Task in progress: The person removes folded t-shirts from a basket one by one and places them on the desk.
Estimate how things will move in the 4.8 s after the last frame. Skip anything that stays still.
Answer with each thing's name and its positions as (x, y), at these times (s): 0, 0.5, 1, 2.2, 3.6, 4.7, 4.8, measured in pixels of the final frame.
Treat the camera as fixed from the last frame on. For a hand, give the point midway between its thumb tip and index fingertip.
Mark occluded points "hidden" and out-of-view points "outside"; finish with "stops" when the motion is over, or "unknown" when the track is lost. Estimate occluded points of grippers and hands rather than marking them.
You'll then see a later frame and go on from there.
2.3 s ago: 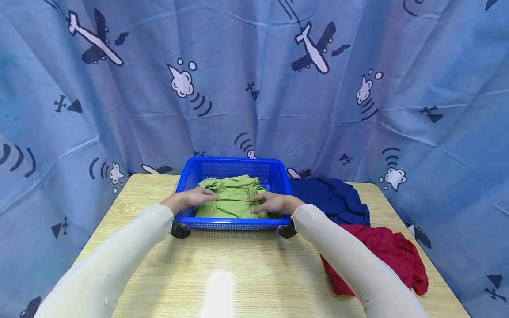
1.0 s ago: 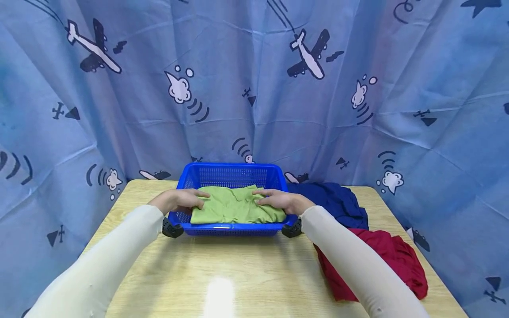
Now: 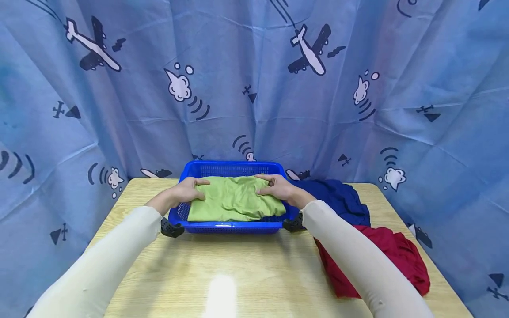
folded green t-shirt: (235, 199) (237, 191) (239, 190) (246, 180) (273, 184) (313, 201) (317, 201)
left hand: (217, 191) (215, 178) (217, 174) (221, 165) (243, 167) (278, 184) (282, 185)
right hand: (264, 184) (271, 173) (276, 174) (285, 165) (313, 166) (351, 180) (355, 180)

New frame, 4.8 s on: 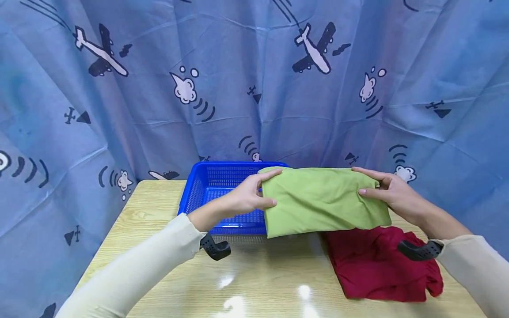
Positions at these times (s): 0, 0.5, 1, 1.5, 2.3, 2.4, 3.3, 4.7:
folded green t-shirt: (324, 201) (342, 213) (360, 225) (370, 243) (355, 259) (352, 261) (309, 268) (307, 268)
left hand: (288, 186) (306, 198) (319, 213) (330, 235) (312, 252) (310, 255) (275, 257) (268, 253)
right hand: (362, 180) (381, 190) (397, 201) (405, 214) (387, 232) (384, 234) (353, 247) (346, 253)

